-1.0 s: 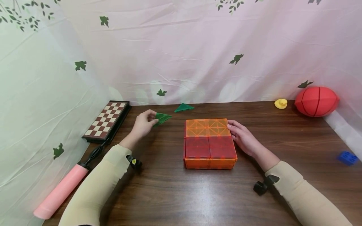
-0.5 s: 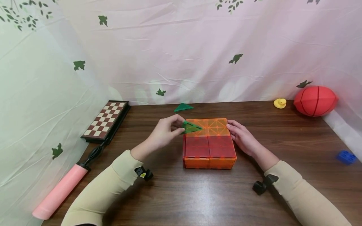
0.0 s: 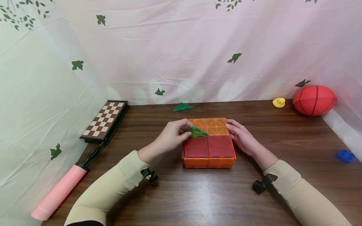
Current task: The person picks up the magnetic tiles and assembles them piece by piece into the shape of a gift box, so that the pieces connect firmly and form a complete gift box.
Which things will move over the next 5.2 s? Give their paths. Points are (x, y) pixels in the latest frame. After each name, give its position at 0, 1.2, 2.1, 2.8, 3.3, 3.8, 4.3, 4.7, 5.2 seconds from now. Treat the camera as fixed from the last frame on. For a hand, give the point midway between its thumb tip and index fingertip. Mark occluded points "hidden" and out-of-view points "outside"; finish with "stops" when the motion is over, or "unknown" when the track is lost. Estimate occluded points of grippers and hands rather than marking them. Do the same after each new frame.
dark green triangular magnetic tile: (182, 107) (184, 106) (177, 119) (177, 117) (176, 117) (205, 113) (217, 127) (217, 128) (219, 131)
left hand: (195, 132) (181, 112) (176, 121) (177, 116) (175, 113) (201, 111) (215, 125) (216, 127) (217, 129)

